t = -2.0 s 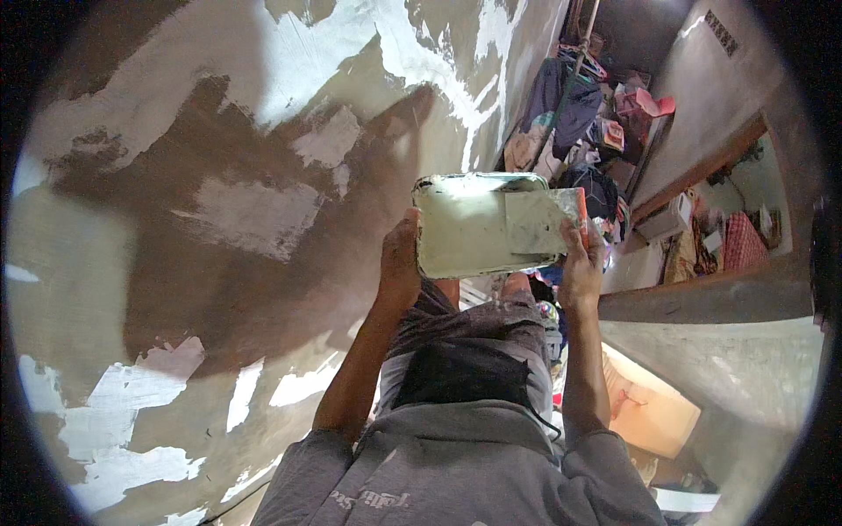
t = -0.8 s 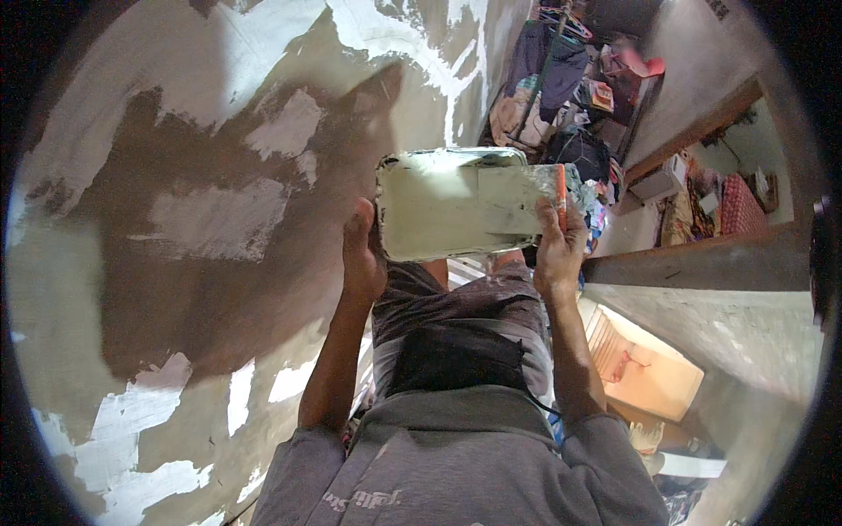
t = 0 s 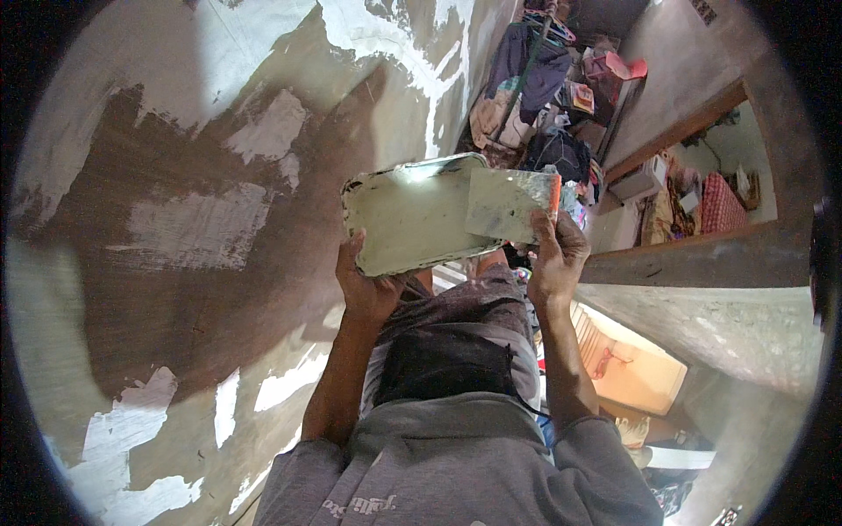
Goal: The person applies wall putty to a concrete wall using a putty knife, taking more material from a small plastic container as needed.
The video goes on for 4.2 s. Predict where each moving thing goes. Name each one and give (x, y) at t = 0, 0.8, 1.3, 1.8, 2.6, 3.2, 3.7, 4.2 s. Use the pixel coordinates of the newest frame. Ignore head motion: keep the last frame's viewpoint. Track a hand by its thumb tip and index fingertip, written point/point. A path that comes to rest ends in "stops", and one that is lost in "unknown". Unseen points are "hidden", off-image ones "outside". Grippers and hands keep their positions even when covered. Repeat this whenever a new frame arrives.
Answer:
black plastic putty container: (421, 216) (412, 212) (404, 207) (404, 207) (398, 201) (415, 214) (442, 225) (442, 222)
putty knife with orange handle: (513, 206) (553, 168) (484, 201) (536, 176) (535, 204) (521, 188) (520, 176) (513, 174)
left hand: (352, 231)/(385, 213) (343, 241)/(376, 217) (338, 242)/(372, 211) (337, 248)/(365, 213) (358, 256)/(367, 213) (381, 271)/(390, 232) (414, 285)/(415, 265) (413, 275)/(417, 248)
right hand: (537, 217)/(531, 220) (562, 205)/(558, 199) (507, 239)/(512, 211) (549, 209)/(547, 195) (550, 232)/(551, 220) (524, 220)/(529, 211) (526, 204)/(529, 197) (516, 201)/(518, 195)

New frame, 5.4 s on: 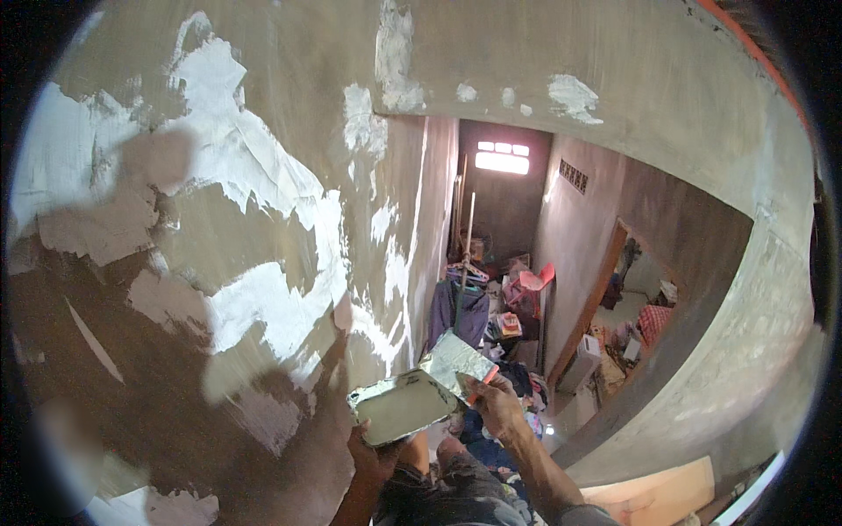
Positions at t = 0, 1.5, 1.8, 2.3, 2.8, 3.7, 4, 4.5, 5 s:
black plastic putty container: (401, 408) (401, 304) (403, 302) (419, 311) (422, 308) (423, 309) (426, 309) (427, 300) (431, 303)
putty knife with orange handle: (460, 366) (438, 10) outside outside outside (393, 15) (396, 7) (401, 3) (393, 43)
left hand: (369, 427)/(377, 406) (358, 311)/(379, 304) (362, 308)/(380, 308) (391, 329)/(394, 322) (378, 324)/(396, 316) (384, 322)/(401, 318) (390, 323)/(406, 320) (395, 312)/(410, 308) (398, 314)/(410, 312)
right hand: (470, 381)/(463, 375) (442, 16)/(439, 17) outside (406, 14)/(406, 10) (402, 6)/(401, 4) (395, 24)/(390, 19) (397, 16)/(391, 18) (398, 10)/(399, 8) (395, 57)/(396, 56)

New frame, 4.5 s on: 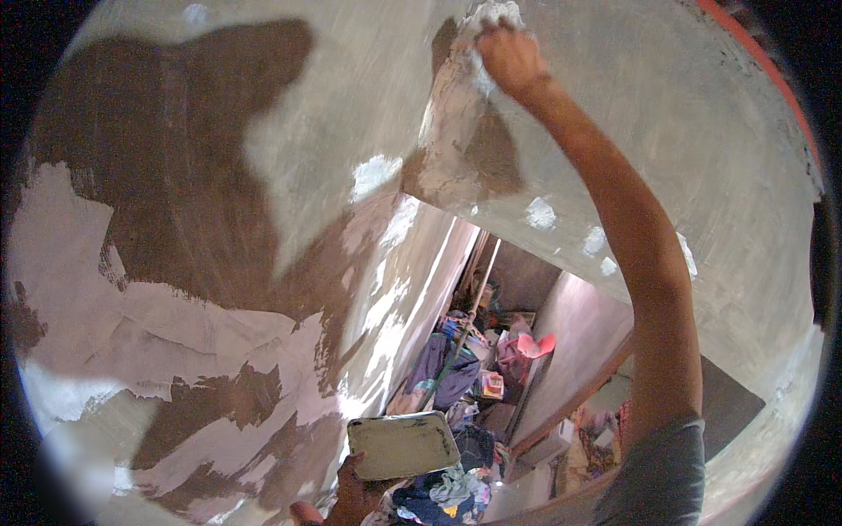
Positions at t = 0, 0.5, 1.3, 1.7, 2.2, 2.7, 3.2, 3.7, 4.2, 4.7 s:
black plastic putty container: (401, 446) (405, 446) (396, 456) (399, 457) (400, 457) (383, 449) (377, 454) (376, 491) (368, 502) (382, 512)
putty knife with orange handle: (489, 32) (460, 91) (478, 63) (478, 82) (480, 33) (425, 222) (429, 390) (402, 475) (360, 519) outside
left hand: (361, 456)/(381, 441) (364, 456)/(380, 442) (358, 471)/(373, 454) (365, 473)/(377, 454) (364, 471)/(376, 456) (338, 462)/(357, 448) (331, 457)/(348, 449) (332, 482)/(354, 476) (324, 493)/(349, 488) (335, 502)/(362, 497)
right hand: (483, 41)/(484, 38) (457, 116)/(459, 112) (488, 84)/(483, 72) (492, 99)/(479, 83) (490, 42)/(489, 33) (436, 256)/(429, 236) (441, 390)/(443, 384) (408, 482)/(407, 477) (380, 523)/(371, 514) outside

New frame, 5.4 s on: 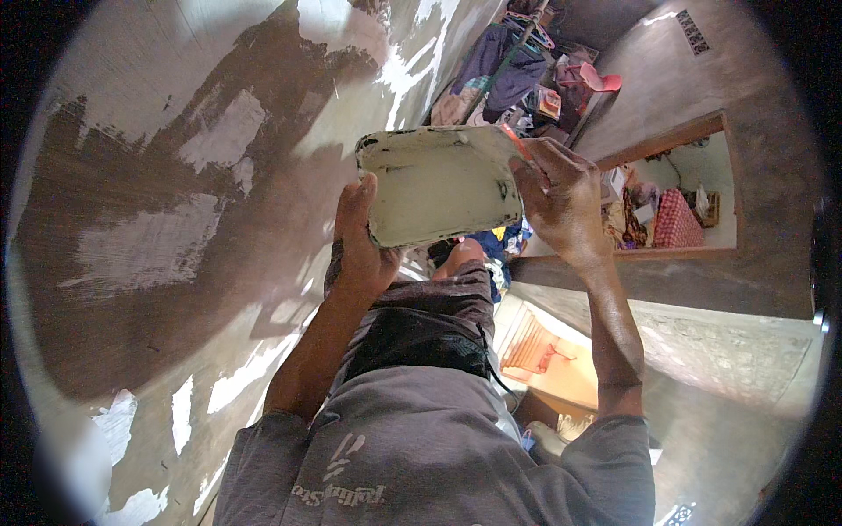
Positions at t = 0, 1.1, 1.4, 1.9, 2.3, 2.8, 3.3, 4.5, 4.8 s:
black plastic putty container: (439, 185) (436, 195) (440, 191) (432, 192) (437, 197) (443, 199) (447, 202) (449, 215) (456, 215)
putty knife with orange handle: (513, 147) (479, 191) (517, 170) (512, 192) (509, 202) (500, 207) (488, 208) (465, 228) (463, 199)
left hand: (357, 182)/(389, 170) (378, 193)/(400, 182) (371, 192)/(398, 181) (370, 201)/(390, 184) (378, 198)/(400, 186) (387, 199)/(404, 184) (387, 196)/(411, 182) (397, 223)/(396, 198) (394, 197)/(422, 184)
right hand: (522, 167)/(522, 155) (491, 204)/(497, 205) (525, 182)/(527, 179) (521, 203)/(524, 197) (522, 209)/(527, 213) (516, 216)/(521, 223) (495, 220)/(494, 219) (464, 235)/(486, 213) (451, 228)/(465, 213)

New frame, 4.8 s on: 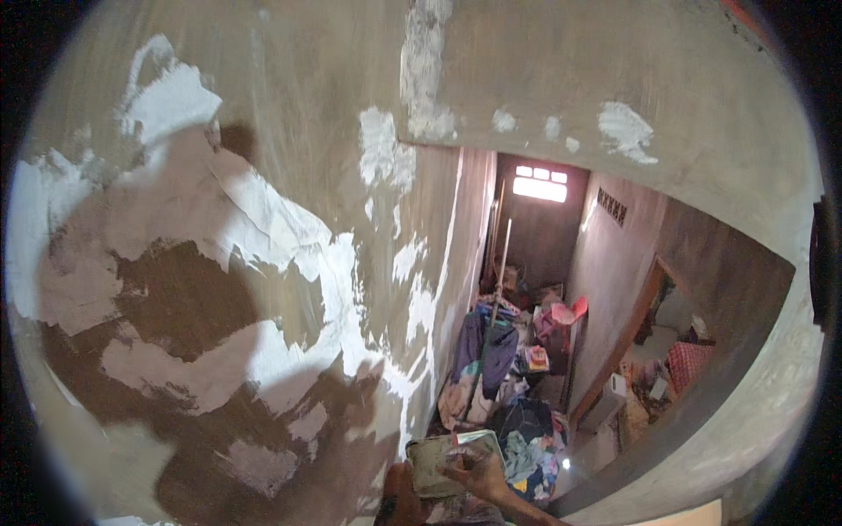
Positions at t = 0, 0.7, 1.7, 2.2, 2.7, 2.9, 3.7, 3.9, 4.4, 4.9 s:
black plastic putty container: (447, 464) (452, 464) (448, 453) (447, 449) (451, 447) (448, 449) (461, 440) (460, 419) (474, 287) (448, 161)
putty knife with orange handle: (447, 454) (445, 454) (444, 452) (444, 446) (456, 448) (460, 450) (473, 437) (478, 416) (494, 239) (458, 99)
right hand: (443, 470)/(451, 461) (457, 471)/(444, 450) (460, 469)/(446, 449) (463, 462)/(450, 443) (474, 465)/(465, 441) (486, 459)/(470, 439) (509, 449)/(504, 435) (506, 429)/(508, 414) (519, 247)/(521, 239) (477, 97)/(479, 86)

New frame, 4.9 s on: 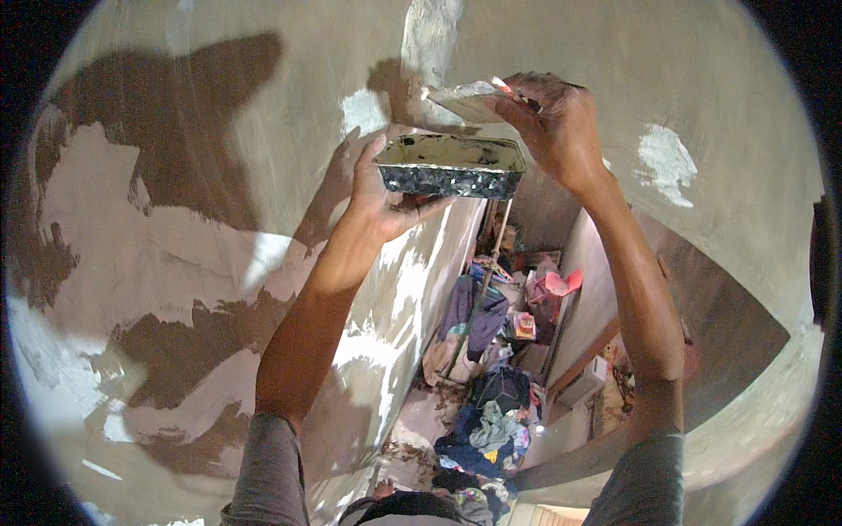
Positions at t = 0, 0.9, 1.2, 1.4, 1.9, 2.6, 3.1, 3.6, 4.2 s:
black plastic putty container: (450, 167) (434, 130) (433, 133) (436, 130) stops
putty knife with orange handle: (471, 101) (447, 76) (442, 48) (449, 12) outside outside outside outside outside
left hand: (383, 137)/(419, 151) (380, 99)/(407, 113) (383, 107)/(408, 116) (380, 103)/(409, 118) stops
right hand: (497, 103)/(502, 87) (465, 68)/(474, 59) (461, 38)/(469, 35) (466, 1)/(475, 3) outside outside outside outside outside

